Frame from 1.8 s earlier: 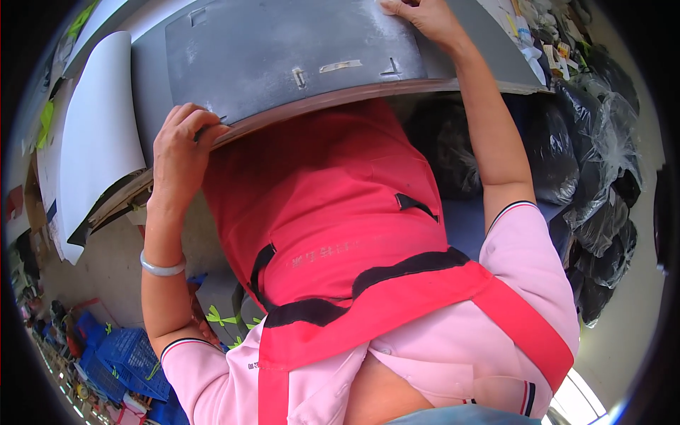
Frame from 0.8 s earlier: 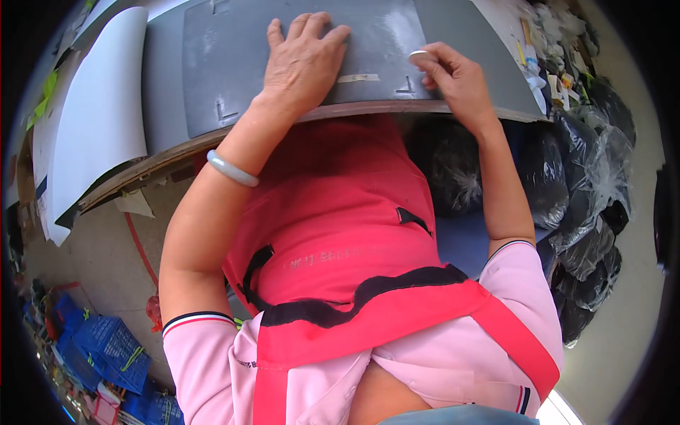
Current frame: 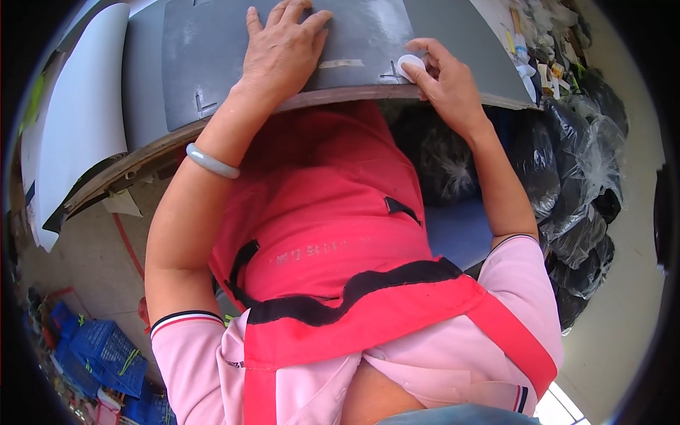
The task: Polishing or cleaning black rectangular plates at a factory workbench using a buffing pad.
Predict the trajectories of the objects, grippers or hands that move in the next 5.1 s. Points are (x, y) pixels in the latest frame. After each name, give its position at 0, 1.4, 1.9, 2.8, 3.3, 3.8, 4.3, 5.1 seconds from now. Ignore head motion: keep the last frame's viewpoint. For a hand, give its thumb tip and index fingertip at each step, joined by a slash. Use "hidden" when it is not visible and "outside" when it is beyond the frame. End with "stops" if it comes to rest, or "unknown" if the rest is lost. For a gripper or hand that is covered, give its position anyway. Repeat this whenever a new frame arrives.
dark gray slotted template plate: (285, 48) (288, 39) (282, 37) (265, 41) (264, 38) (277, 32) (280, 32) (281, 39)
small white chalk disc: (410, 67) outside outside outside outside (216, 95) (216, 91) (408, 4)
left hand: (324, 32)/(323, 16) (323, 36)/(326, 16) (328, 35)/(328, 14) (334, 32)/(329, 11) (333, 33)/(327, 10) (337, 38)/(330, 9) (338, 33)/(332, 10) (332, 34)/(328, 14)
right hand: (405, 69)/(408, 61) outside outside outside outside (208, 85)/(212, 81) (219, 91)/(219, 78) (398, 2)/(405, 4)

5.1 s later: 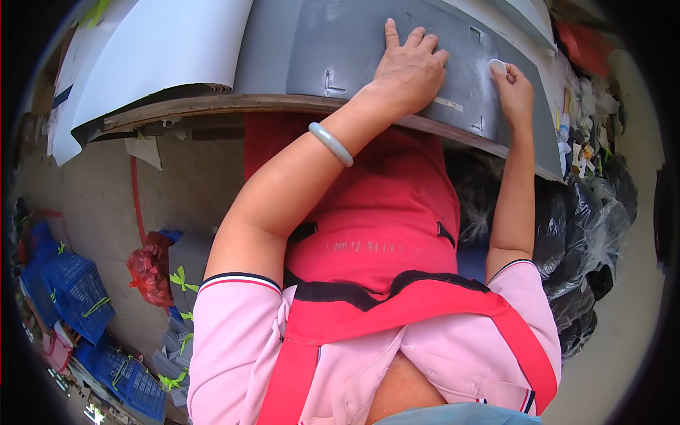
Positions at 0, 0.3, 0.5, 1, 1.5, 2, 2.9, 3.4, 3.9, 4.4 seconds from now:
dark gray slotted template plate: (388, 55) (398, 50) (402, 26) (393, 27) (408, 21) (400, 51) (405, 52) (403, 50) (402, 42) (410, 41)
small white chalk disc: (497, 68) (495, 61) (497, 45) (503, 56) (509, 70) (516, 86) (510, 86) (501, 71) (496, 63) (500, 64)
gray sheet with white backing: (266, 48) (266, 48) (266, 48) (399, 90) (408, 82) (543, 112) (164, 39) (153, 41) stops
left hand: (440, 72)/(441, 54) (443, 67)/(451, 55) (453, 139)/(467, 132) (374, 99)/(378, 90) (409, 103)/(423, 100) (415, 98)/(422, 90) (75, 117)/(76, 120) (74, 96)/(57, 101) (364, 82)/(365, 78) (344, 93)/(338, 79)
right hand: (491, 64)/(494, 67) (498, 61)/(492, 62) (492, 47)/(486, 47) (484, 44)/(478, 43) (500, 44)/(493, 38) (519, 90)/(512, 84) (509, 87)/(501, 76) (499, 72)/(491, 68) (498, 66)/(497, 65) (499, 67)/(494, 67)

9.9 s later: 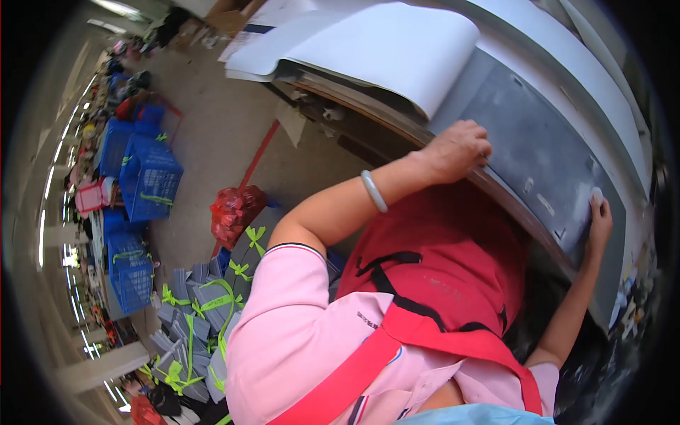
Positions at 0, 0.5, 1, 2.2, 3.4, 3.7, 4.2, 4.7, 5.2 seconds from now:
dark gray slotted template plate: (537, 154) (532, 157) (533, 161) (525, 160) (529, 166) (529, 165) (529, 167) (532, 162) (531, 161)
small white chalk disc: (596, 194) (593, 193) (592, 193) (588, 194) (559, 231) (568, 233) (570, 236) (593, 164) (592, 160)
right hand: (593, 196)/(592, 195) (589, 195)/(587, 198) (591, 189)/(590, 196) (590, 189)/(588, 194) (560, 234)/(562, 231) (566, 234)/(570, 232) (570, 234)/(571, 233) (593, 165)/(594, 167) (591, 157)/(593, 161)

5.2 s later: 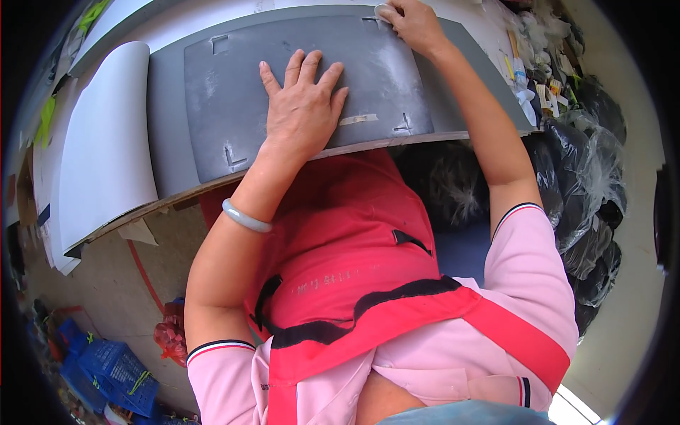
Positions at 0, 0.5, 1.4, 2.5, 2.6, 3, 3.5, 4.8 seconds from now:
dark gray slotted template plate: (305, 87) (302, 87) (298, 87) (284, 86) (283, 83) (296, 81) (294, 84) (301, 85)
small white chalk disc: (384, 13) (387, 12) (263, 19) (229, 42) (233, 65) (241, 143) (244, 141) (414, 32)
right hand: (380, 12)/(386, 13) (385, 14)/(384, 14) (264, 16)/(273, 14) (224, 38)/(228, 37) (231, 54)/(236, 55) (232, 137)/(237, 131) (244, 141)/(243, 128) (409, 32)/(410, 33)

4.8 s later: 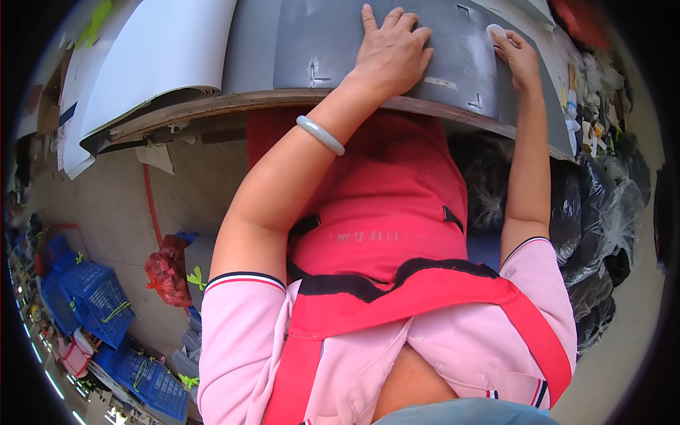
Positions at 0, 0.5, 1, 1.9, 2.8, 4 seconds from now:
dark gray slotted template plate: (385, 42) (393, 19) (391, 22) (410, 22) (411, 31) (398, 47)
small white chalk disc: (495, 33) hidden hidden (523, 59) (511, 48) hidden
gray sheet with white backing: (253, 45) (390, 68) (389, 68) (308, 60) (166, 44) (188, 28)
left hand: (424, 45)/(421, 25) (400, 95)/(411, 84) (363, 82)/(380, 75) outside (70, 121)/(59, 139) (330, 86)/(332, 74)
right hand: (491, 31)/(490, 33) (488, 18)/(484, 19) (485, 20)/(481, 22) (522, 59)/(512, 49) (510, 51)/(501, 48) (482, 34)/(484, 44)

